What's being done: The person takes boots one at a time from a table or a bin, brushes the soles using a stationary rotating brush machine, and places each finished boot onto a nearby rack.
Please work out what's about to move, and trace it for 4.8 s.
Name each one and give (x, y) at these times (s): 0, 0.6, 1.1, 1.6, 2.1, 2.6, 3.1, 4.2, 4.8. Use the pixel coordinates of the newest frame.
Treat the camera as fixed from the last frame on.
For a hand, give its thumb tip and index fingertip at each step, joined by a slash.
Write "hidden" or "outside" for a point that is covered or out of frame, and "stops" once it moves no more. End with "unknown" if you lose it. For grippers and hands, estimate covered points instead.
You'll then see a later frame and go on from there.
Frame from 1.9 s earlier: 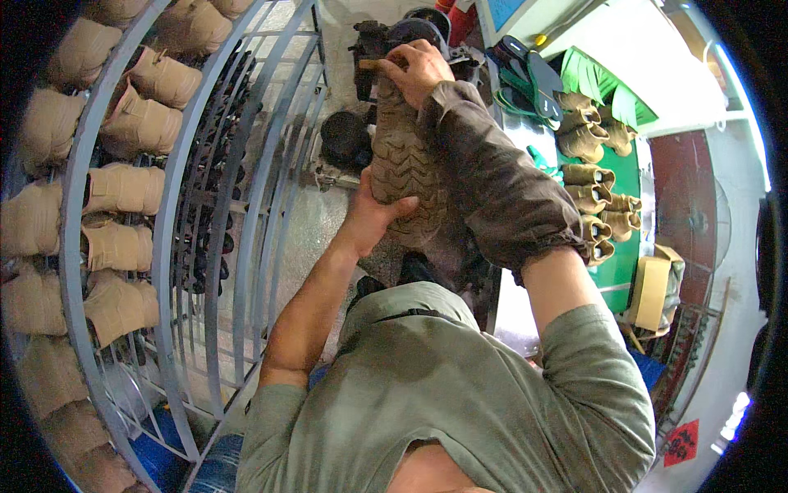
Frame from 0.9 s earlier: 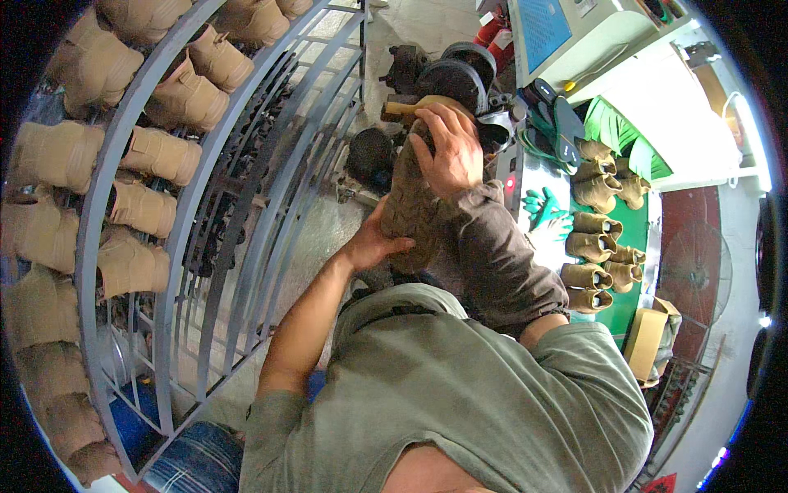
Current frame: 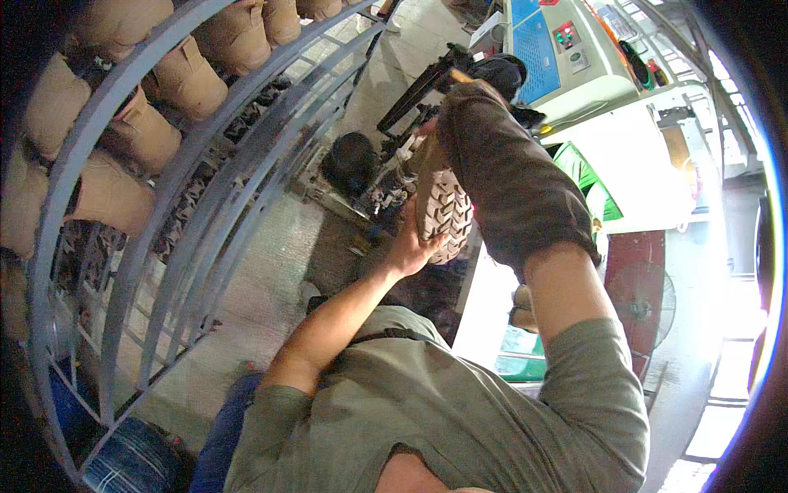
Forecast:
tan boot: (443, 207) (427, 257) (436, 251) (152, 310) (79, 240) hidden hidden (88, 256) (88, 256)
gray-green shoe last: hidden (444, 186) (465, 174) outside hidden hidden hidden hidden hidden
tan boot: (550, 314) (550, 314) (550, 314) (550, 314) (550, 314) (550, 314) (554, 327) (474, 189) (463, 168)
left hand: (445, 236)/(419, 193) (378, 257)/(385, 223) (463, 172)/(470, 172) outside (248, 404)/(215, 383) (329, 306)/(325, 288) (427, 260)/(431, 245) (434, 250)/(411, 202) (441, 242)/(415, 195)
right hand: (436, 119)/(444, 107) (451, 269)/(451, 237) (428, 267)/(423, 251) (196, 283)/(181, 257) (89, 256)/(90, 221) (437, 275)/(441, 261) (530, 331)/(532, 334) (483, 149)/(467, 141) (468, 136)/(467, 134)

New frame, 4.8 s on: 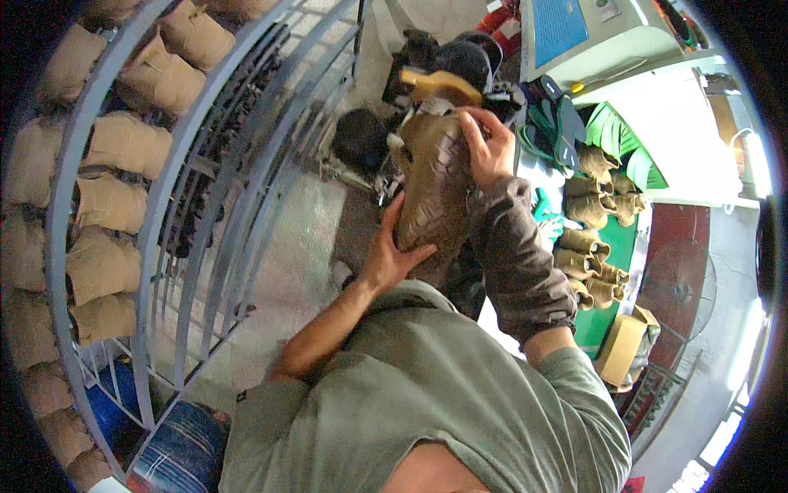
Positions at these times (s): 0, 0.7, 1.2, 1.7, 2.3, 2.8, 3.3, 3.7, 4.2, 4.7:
tan boot: (433, 185) (430, 181) (424, 197) (423, 204) (429, 201) (446, 213) (463, 233) (357, 246) (124, 393) (110, 375)
gray-green shoe last: hidden hidden hidden hidden hidden (434, 127) (464, 155) (435, 218) outside hidden
left hand: (435, 250)/(405, 194) (429, 216)/(405, 167) (419, 225)/(397, 170) (430, 237)/(400, 177) (452, 233)/(447, 201) (445, 267)/(432, 226) (440, 168)/(449, 159) (454, 234)/(432, 181) outside (269, 393)/(251, 378)
right hand: (461, 117)/(463, 113) (435, 91)/(436, 82) (424, 108)/(426, 94) (415, 154)/(420, 119) (409, 140)/(439, 111) (442, 200)/(478, 157) (462, 247)/(463, 229) (413, 230)/(402, 212) (131, 366)/(123, 356) (167, 355)/(137, 334)

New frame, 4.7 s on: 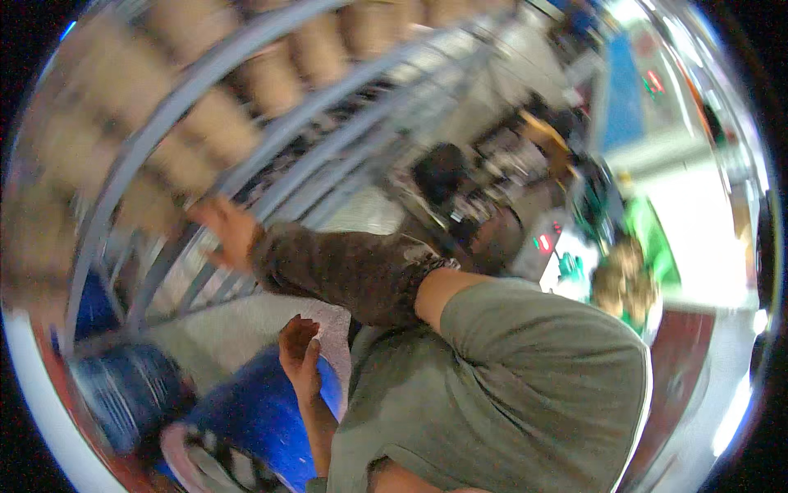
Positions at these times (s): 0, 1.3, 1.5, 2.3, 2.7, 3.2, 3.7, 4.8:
tan boot: hidden (609, 324) (596, 282) (525, 201) (524, 197) (512, 201) stops
left hand: (314, 342)/(296, 321) (577, 285)/(575, 293) (568, 255)/(563, 268) (516, 252)/(496, 211) (525, 224)/(506, 196) (508, 228)/(496, 203) (494, 240)/(486, 209) (495, 232)/(487, 206)
right hand: (213, 257)/(199, 213) (622, 333)/(618, 337) (641, 286)/(635, 285) (554, 157)/(550, 159) (534, 130)/(538, 131) (524, 146)/(528, 136) (520, 158)/(531, 140) (517, 147)/(522, 143)

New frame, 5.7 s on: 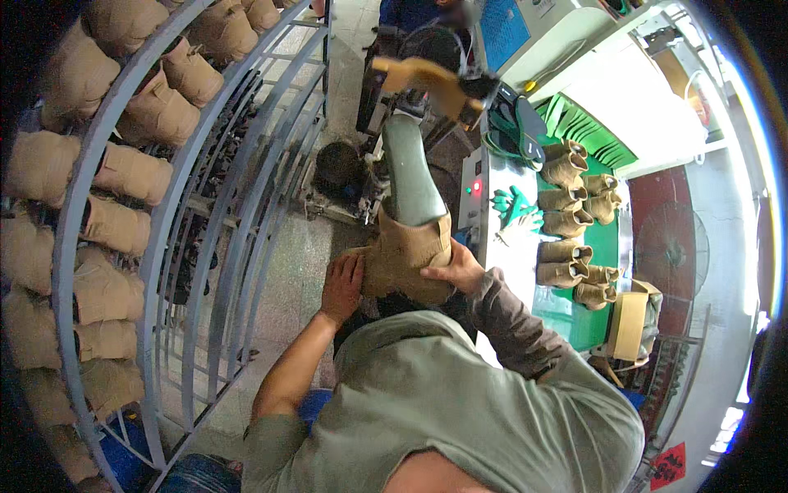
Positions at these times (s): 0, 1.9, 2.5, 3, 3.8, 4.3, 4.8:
tan boot: hidden hidden (541, 390) (541, 390) (521, 385) (521, 382) (507, 373)
left hand: (358, 284)/(361, 255) (290, 437)/(274, 420) (409, 315)/(416, 299) (457, 348)/(467, 341) (525, 369)/(529, 358) (517, 374)/(523, 359) (517, 374)/(511, 365)
right hand: (425, 275)/(426, 241) (221, 417)/(194, 401) (450, 345)/(454, 334) (430, 421)/(430, 424) (464, 466)/(463, 466) (523, 431)/(520, 431) (537, 384)/(537, 384)

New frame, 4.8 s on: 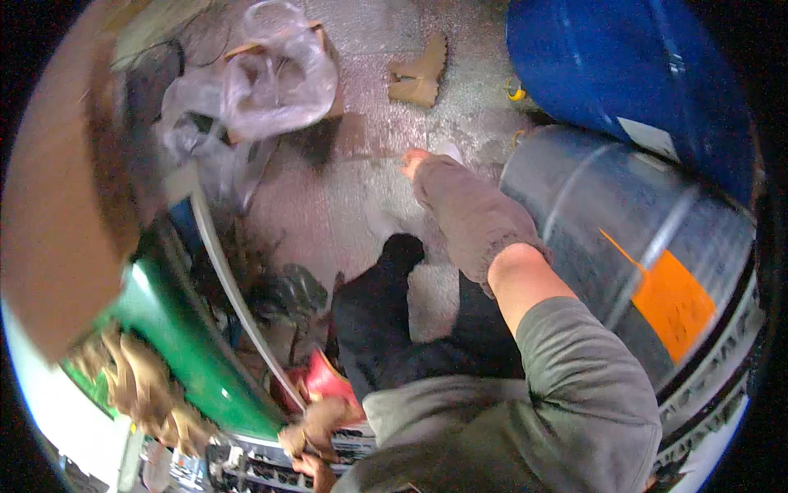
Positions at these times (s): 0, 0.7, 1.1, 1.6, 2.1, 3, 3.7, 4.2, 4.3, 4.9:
tan boot: (318, 426) (331, 428) (334, 424) (331, 432) (360, 467) (233, 492) stops
tan boot: (420, 74) (417, 73) (446, 189) (440, 384) (397, 450) (224, 492) (274, 463) stops
tan boot: (204, 441) (204, 441) (204, 441) (204, 441) (204, 441) (204, 441) (204, 441) (211, 420) (202, 436) outside
left hand: (310, 450)/(303, 454) (314, 413)/(310, 417) (331, 455)/(329, 453) (323, 429)/(325, 427) (335, 467)/(335, 460) (297, 477)/(301, 468) outside outside outside outside
right hand: (393, 170)/(395, 159) (407, 102)/(411, 99) (458, 177)/(463, 179) (461, 404)/(466, 398) (398, 481)/(406, 477) outside (226, 455)/(213, 452) (206, 420)/(204, 418) (193, 438)/(195, 438) outside

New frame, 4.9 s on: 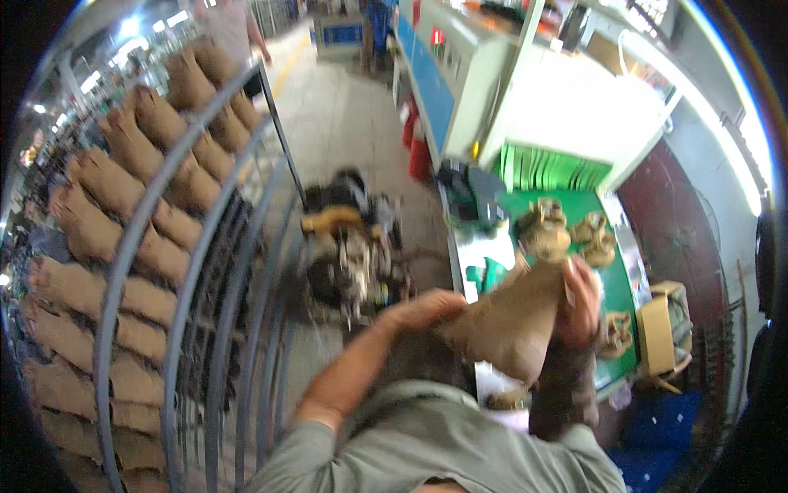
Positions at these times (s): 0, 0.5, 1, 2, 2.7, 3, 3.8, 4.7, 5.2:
tan boot: (515, 320) (369, 316) (347, 299) (341, 304) (352, 311) (360, 301) (398, 308) (362, 332) (279, 305)
gray-green shoe last: hidden hidden hidden hidden hidden hidden (353, 270) (276, 448) hidden
left hand: (456, 314)/(469, 313) (383, 378)/(348, 336) (363, 334)/(333, 308) (346, 335)/(335, 311) (364, 343)/(341, 316) (382, 340)/(364, 311) (364, 367)/(359, 338) (293, 453)/(283, 446) outside
right hand: (550, 283)/(556, 265) (388, 253)/(373, 252) (322, 229)/(334, 220) (315, 249)/(316, 236) (314, 292)/(308, 251) (317, 270)/(344, 237) (399, 335)/(407, 295) (380, 328)/(374, 321) (297, 313)/(300, 302)

